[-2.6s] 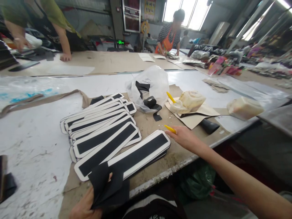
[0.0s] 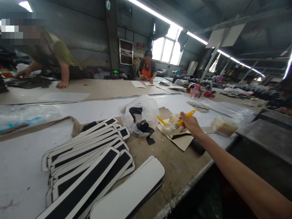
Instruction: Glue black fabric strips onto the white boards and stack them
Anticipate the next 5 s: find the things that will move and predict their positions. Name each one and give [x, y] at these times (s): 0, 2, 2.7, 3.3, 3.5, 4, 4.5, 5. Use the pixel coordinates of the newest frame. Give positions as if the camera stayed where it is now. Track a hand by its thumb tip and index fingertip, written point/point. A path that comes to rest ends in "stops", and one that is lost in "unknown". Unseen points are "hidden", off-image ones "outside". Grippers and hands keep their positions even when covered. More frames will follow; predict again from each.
yellow glue brush: [184, 119] [177, 142] [119, 216] [165, 167] [166, 167] outside outside outside
right hand: [180, 112]/[178, 119] [172, 140]/[170, 143] [110, 216]/[117, 215] [158, 167]/[160, 168] [160, 166]/[161, 167] outside outside outside

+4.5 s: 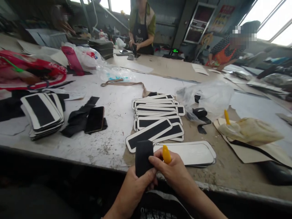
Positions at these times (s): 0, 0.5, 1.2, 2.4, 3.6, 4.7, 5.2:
yellow glue brush: [167, 156] [176, 161] [211, 152] [165, 145] [202, 144] [220, 145] [224, 147]
bunch of black fabric strips: [144, 158] [148, 158] [140, 152] [145, 148] [149, 146] [147, 147] [142, 149]
black fabric strip: hidden [162, 152] [207, 167] [180, 159] [176, 154] [181, 153] [180, 154]
left hand: [158, 166]/[154, 181] [162, 165]/[163, 172] [156, 157]/[150, 158] [159, 152]/[154, 157] [161, 153]/[152, 161] [162, 155]/[152, 159] [160, 156]/[148, 153]
right hand: [148, 157]/[154, 163] [161, 157]/[165, 164] [197, 156]/[206, 165] [165, 150]/[167, 152] [202, 149]/[205, 150] [212, 143]/[214, 148] [212, 148]/[218, 155]

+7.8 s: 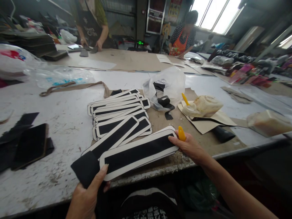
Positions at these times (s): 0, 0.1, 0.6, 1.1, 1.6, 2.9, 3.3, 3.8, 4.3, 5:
yellow glue brush: [182, 134] [181, 135] [180, 136] [185, 136] [182, 136] [140, 153] [167, 147] [167, 157] [163, 152] [106, 178]
bunch of black fabric strips: [86, 168] [85, 169] [84, 169] [89, 169] [84, 170] [102, 162] [100, 163] [100, 165] [98, 167] [79, 188]
white board: [139, 154] [139, 154] [140, 155] [142, 155] [146, 151] [119, 132] stops
black fabric strip: [139, 154] [139, 154] [140, 155] [142, 155] [146, 151] [119, 132] stops
left hand: [110, 166]/[101, 161] [110, 166]/[101, 160] [110, 163]/[102, 158] [112, 163]/[105, 156] [102, 160]/[104, 160] [116, 163]/[115, 172] [117, 164]/[114, 172] [117, 164]/[114, 171] [113, 164]/[115, 173] [97, 189]/[100, 207]
right hand: [169, 137]/[174, 142] [169, 138]/[175, 143] [169, 138]/[171, 142] [172, 137]/[175, 142] [169, 136]/[171, 142] [133, 148]/[138, 153] [159, 141]/[163, 149] [161, 147]/[163, 155] [150, 145]/[154, 153] [91, 178]/[100, 213]

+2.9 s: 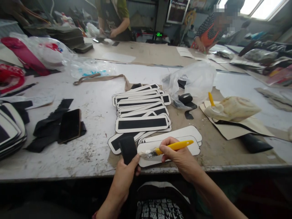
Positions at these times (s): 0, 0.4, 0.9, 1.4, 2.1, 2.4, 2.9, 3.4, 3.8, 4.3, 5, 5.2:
yellow glue brush: [168, 148] [194, 147] [195, 157] [192, 151] [141, 165] [158, 171] [193, 149] [240, 167] [170, 169] [148, 148] [145, 148] [147, 148]
bunch of black fabric strips: [128, 149] [127, 150] [126, 151] [125, 153] [119, 169] [130, 167] [132, 175] [118, 161] [125, 153] [125, 152] [124, 151] [126, 149]
black fabric strip: hidden hidden hidden hidden hidden [143, 156] [161, 152] [211, 189] [161, 169] [153, 162] [163, 159] [164, 160]
left hand: [142, 153]/[139, 160] [142, 154]/[137, 160] [142, 154]/[137, 160] [139, 153]/[139, 161] [134, 173]/[136, 189] [147, 178]/[148, 186] [150, 184]/[155, 187] [138, 162]/[135, 163] [141, 156]/[138, 156] [139, 154]/[139, 157] [140, 152]/[139, 158] [142, 151]/[139, 159]
right hand: [162, 142]/[163, 147] [185, 139]/[189, 148] [189, 146]/[190, 154] [178, 142]/[180, 150] [130, 163]/[135, 194] [138, 163]/[147, 172] [176, 131]/[172, 133] [201, 185]/[203, 186] [170, 170]/[168, 178] [145, 152]/[149, 152] [145, 150]/[147, 150] [149, 154]/[153, 151]

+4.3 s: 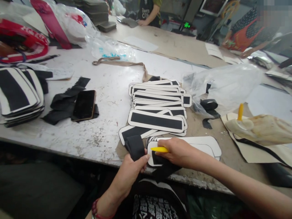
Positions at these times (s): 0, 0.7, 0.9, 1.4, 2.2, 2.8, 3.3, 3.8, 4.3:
yellow glue brush: [160, 150] [156, 148] [159, 149] [212, 150] [205, 151] [205, 151] [209, 148] [208, 146] [220, 151]
white board: [181, 155] [181, 155] [181, 155] [183, 157] [178, 154] [177, 155] [175, 153] [169, 152] [176, 153]
black fabric strip: [164, 167] [174, 166] [175, 167] [173, 155] [172, 153] [170, 154] [170, 153] [166, 151] [173, 152]
left hand: [151, 154]/[148, 156] [152, 152]/[149, 157] [154, 152]/[149, 158] [156, 152]/[147, 158] [157, 149]/[149, 150] [159, 151]/[149, 148] [158, 153]/[149, 151] unknown
right hand: [157, 153]/[161, 154] [156, 150]/[157, 151] [161, 156]/[164, 153] [206, 152]/[208, 155] [201, 153]/[201, 152] [203, 153]/[205, 154] [205, 150]/[207, 154] [204, 149]/[208, 152] [213, 149]/[216, 156]

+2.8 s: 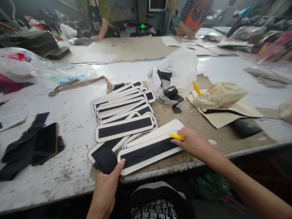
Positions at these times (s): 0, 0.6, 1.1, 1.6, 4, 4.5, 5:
yellow glue brush: [177, 137] [180, 133] [178, 131] [186, 132] [222, 85] [214, 91] [232, 98]
bunch of black fabric strips: [105, 161] [107, 159] [107, 160] [107, 161] hidden hidden [108, 155]
white board: [151, 153] [149, 152] [148, 152] [150, 151] [125, 110] stops
black fabric strip: [150, 153] [149, 152] [148, 152] [151, 150] [125, 110] stops
right hand: [175, 140]/[179, 139] [175, 136]/[180, 138] [175, 135]/[181, 136] [180, 133]/[185, 138] [210, 82]/[210, 88] [205, 94]/[207, 96] [227, 93]/[229, 102]

